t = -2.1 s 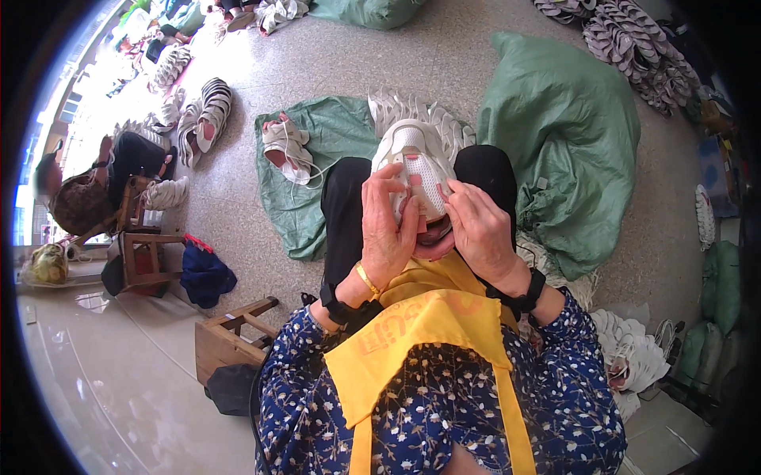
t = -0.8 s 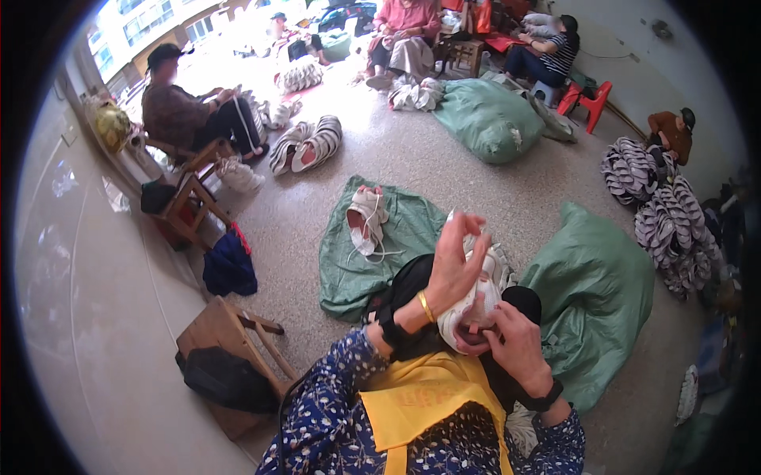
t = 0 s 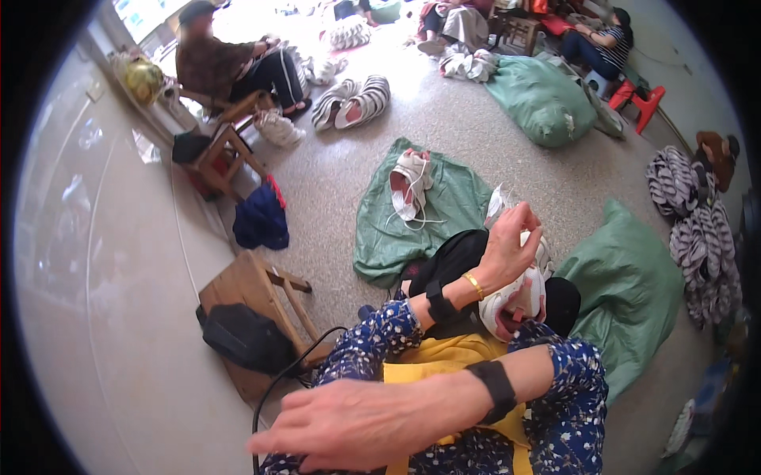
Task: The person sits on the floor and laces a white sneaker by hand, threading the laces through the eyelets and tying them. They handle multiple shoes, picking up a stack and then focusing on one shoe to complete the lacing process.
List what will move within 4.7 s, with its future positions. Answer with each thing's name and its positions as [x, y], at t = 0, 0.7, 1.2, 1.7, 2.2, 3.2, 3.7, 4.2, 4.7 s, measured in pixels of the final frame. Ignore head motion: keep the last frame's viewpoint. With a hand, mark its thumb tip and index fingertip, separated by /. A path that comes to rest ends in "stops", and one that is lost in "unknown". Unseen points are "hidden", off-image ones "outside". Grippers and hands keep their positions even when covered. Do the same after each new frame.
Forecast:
left hand: [539, 231]/[531, 225] [555, 254]/[552, 247] [463, 254]/[465, 246] [350, 385]/[340, 386] [346, 399]/[339, 401] [313, 359]/[309, 362] [299, 359]/[295, 361] [308, 349]/[304, 351] [437, 279]/[431, 278]
right hand: [306, 467]/[271, 444] outside outside [479, 396]/[466, 381] [529, 357]/[516, 354] [525, 407]/[527, 405] [502, 404]/[504, 407] [522, 406]/[517, 410] [622, 358]/[615, 360]

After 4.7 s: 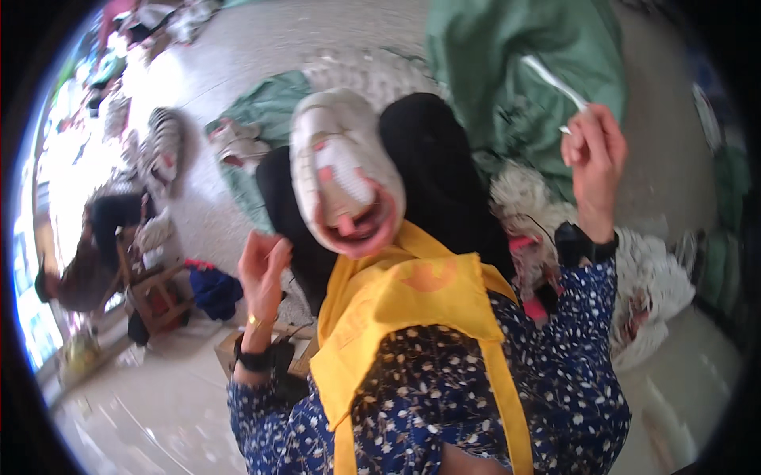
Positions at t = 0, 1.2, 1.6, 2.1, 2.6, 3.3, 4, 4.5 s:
white and pink sneaker: [345, 175] [295, 204] [277, 218] [228, 283] [148, 389] stops
white shoelace: [559, 83] [401, 128] [395, 125] [400, 121] [394, 151] [417, 127] [407, 153] [380, 175]
left hand: [284, 243]/[278, 249] [340, 188]/[319, 176] [344, 191]/[321, 176] [339, 181]/[315, 163] [375, 186]/[389, 176] [286, 180]/[324, 187] [354, 184]/[349, 187] [387, 210]/[372, 203]
right hand: [583, 109]/[574, 119] [386, 170]/[396, 156] [386, 171]/[393, 156] [394, 145]/[400, 147] [399, 164]/[409, 168] [525, 98]/[526, 102] [453, 117]/[443, 102] [381, 181]/[367, 167]

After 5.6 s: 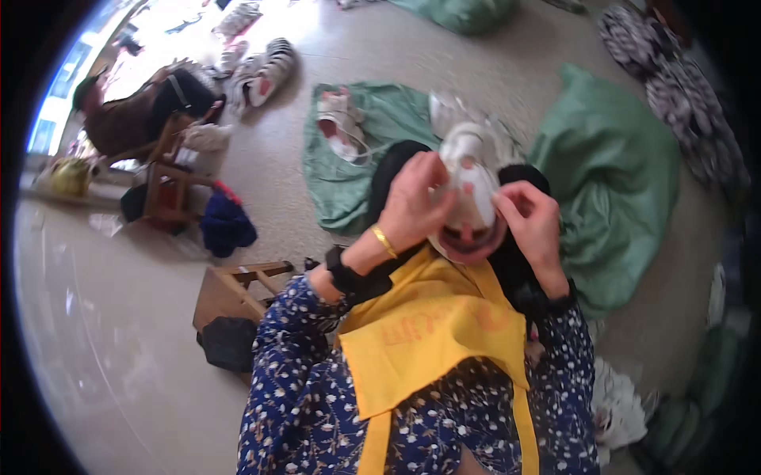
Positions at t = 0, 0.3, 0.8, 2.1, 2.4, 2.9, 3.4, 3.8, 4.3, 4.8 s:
white and pink sneaker: [468, 192] [483, 196] [480, 194] [482, 196] [480, 198] [477, 199] [474, 202] [472, 204] [469, 207] [466, 210]
white shoelace: [495, 197] [499, 194] [491, 194] [484, 177] [482, 175] [480, 175] [478, 176] [479, 178] [473, 176] [464, 179]
left hand: [452, 189]/[443, 179] [459, 182]/[444, 173] [460, 187]/[451, 174] [471, 175]/[455, 170] [467, 176]/[455, 168] [468, 174]/[452, 168] [467, 174]/[450, 170] [467, 177]/[449, 170] [463, 178]/[448, 172] [454, 179]/[448, 174]
right hand: [499, 196]/[502, 200] [501, 191]/[502, 195] [491, 195]/[497, 195] [492, 182]/[495, 181] [491, 178]/[495, 179] [489, 176]/[494, 177] [490, 178]/[492, 179] [489, 177]/[491, 174] [478, 178]/[480, 176] [477, 179]/[483, 172]

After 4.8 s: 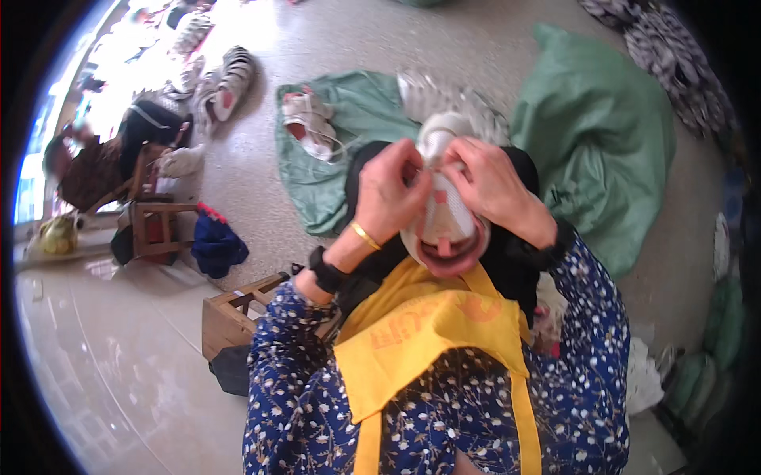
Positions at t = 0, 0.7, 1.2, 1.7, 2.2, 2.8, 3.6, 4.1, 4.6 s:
white shoelace: [435, 169] [427, 161] [421, 155] [411, 161] [428, 159] [403, 162] [381, 165] [392, 163] [411, 162]
left hand: [425, 171]/[417, 167] [438, 161]/[434, 154] [385, 141]/[382, 138] [374, 173]/[367, 164] [381, 162]/[376, 159] [293, 177]/[294, 168] [185, 224]/[183, 219] [161, 238]/[162, 239] [166, 234]/[166, 234]
right hand: [449, 167]/[454, 158] [447, 162]/[452, 155] [447, 163]/[451, 154] [476, 164]/[470, 153] [484, 170]/[478, 162] [522, 174]/[520, 170] [612, 205]/[608, 201] [638, 218]/[635, 219] [672, 221]/[670, 214]

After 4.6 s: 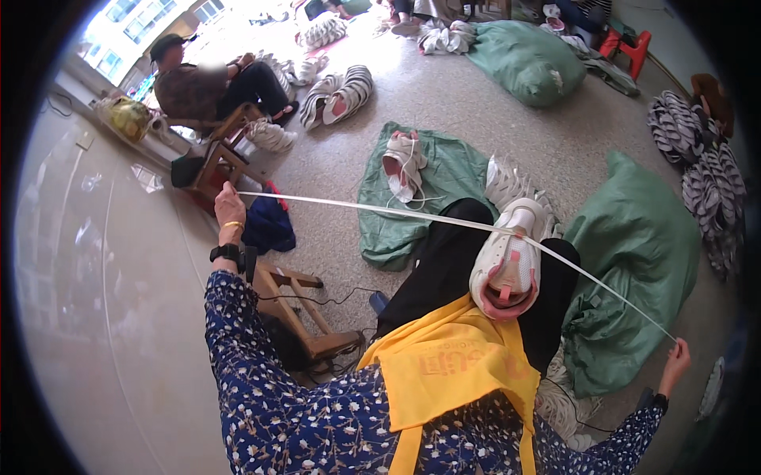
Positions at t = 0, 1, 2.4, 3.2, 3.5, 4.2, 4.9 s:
white shoelace: [487, 228] [501, 232] [510, 236] stops
left hand: [233, 189]/[233, 189] [243, 150]/[245, 154] [484, 230]/[482, 228] [496, 223]/[491, 221] [497, 224]/[492, 223] [501, 227]/[502, 224] [495, 233]/[487, 228]
right hand: [678, 343]/[679, 336] [690, 315]/[687, 312] [531, 236]/[530, 231] [524, 238]/[524, 234] stops

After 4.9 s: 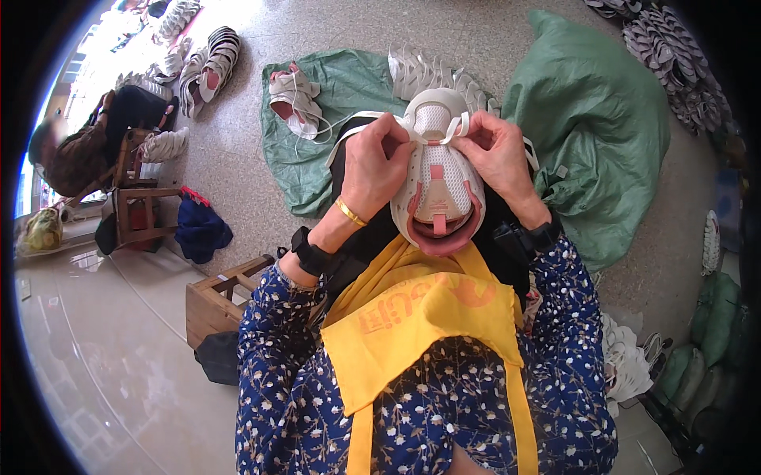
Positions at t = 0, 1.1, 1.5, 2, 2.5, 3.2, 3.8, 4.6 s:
white shoelace: [430, 141] [363, 120] [447, 141] [455, 144] [456, 150] [419, 148] [435, 147] [438, 150]
left hand: [410, 143]/[398, 141] [443, 154]/[427, 147] [452, 150]/[440, 143] [449, 153]/[446, 141] [449, 159]/[451, 145] [376, 190]/[364, 192] [427, 169]/[420, 140] [414, 154]/[417, 144]
right hand: [450, 138]/[455, 134] [461, 150]/[460, 130] [469, 150]/[459, 137] [459, 146]/[457, 139] [460, 153]/[465, 146] [450, 158]/[452, 147] [439, 155]/[444, 154] [429, 159]/[438, 154]

